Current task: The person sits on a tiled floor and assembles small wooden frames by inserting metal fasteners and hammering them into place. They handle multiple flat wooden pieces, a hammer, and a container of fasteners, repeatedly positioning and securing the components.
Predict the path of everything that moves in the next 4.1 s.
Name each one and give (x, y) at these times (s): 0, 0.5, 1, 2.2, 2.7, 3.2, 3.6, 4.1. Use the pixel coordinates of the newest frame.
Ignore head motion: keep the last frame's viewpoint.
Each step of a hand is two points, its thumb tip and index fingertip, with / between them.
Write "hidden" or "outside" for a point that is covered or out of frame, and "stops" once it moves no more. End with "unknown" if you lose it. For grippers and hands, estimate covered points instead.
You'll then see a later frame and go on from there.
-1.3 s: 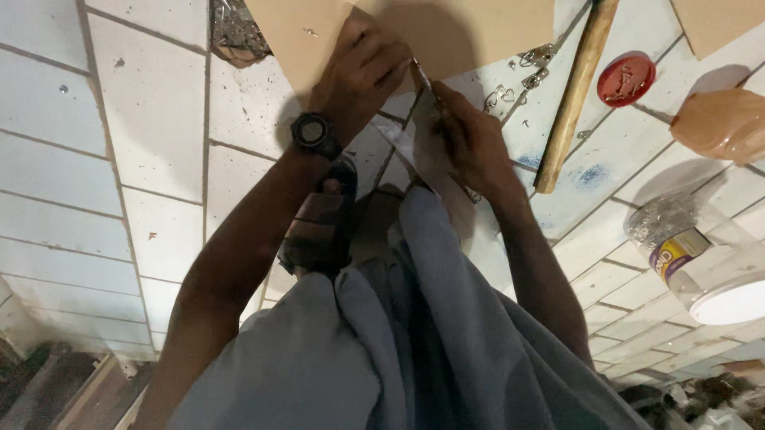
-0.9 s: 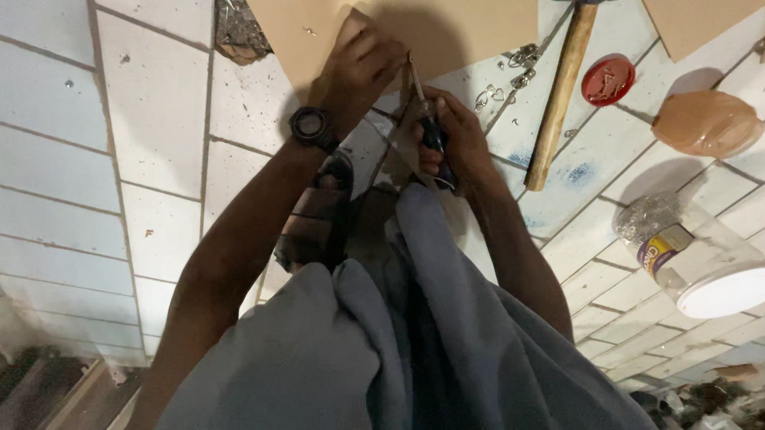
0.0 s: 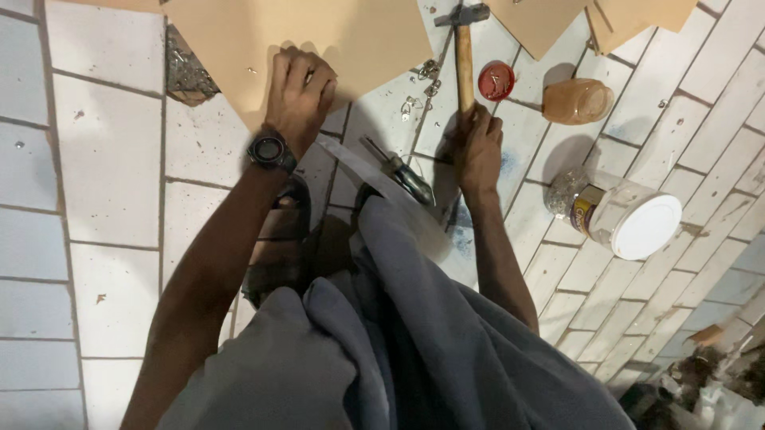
wooden-handled hammer: (464, 67) (428, 111) (388, 112) (452, 118) (454, 147) stops
flat tan wooden board: (305, 42) (324, 44) (324, 44) (304, 14) (393, 4) (518, 29) hidden hidden
left hand: (331, 80)/(329, 70) (348, 111)/(288, 20) (348, 103)/(280, 12) (335, 108)/(303, 34) outside (335, 107)/(326, 71) (351, 149)/(347, 124) (352, 158)/(352, 140)
right hand: (464, 127)/(477, 105) (438, 167)/(440, 155) (407, 159)/(416, 151) (458, 164)/(471, 155) (414, 134)/(445, 93) (628, 43)/(650, 38) (483, 95)/(494, 84) (499, 92)/(506, 88)

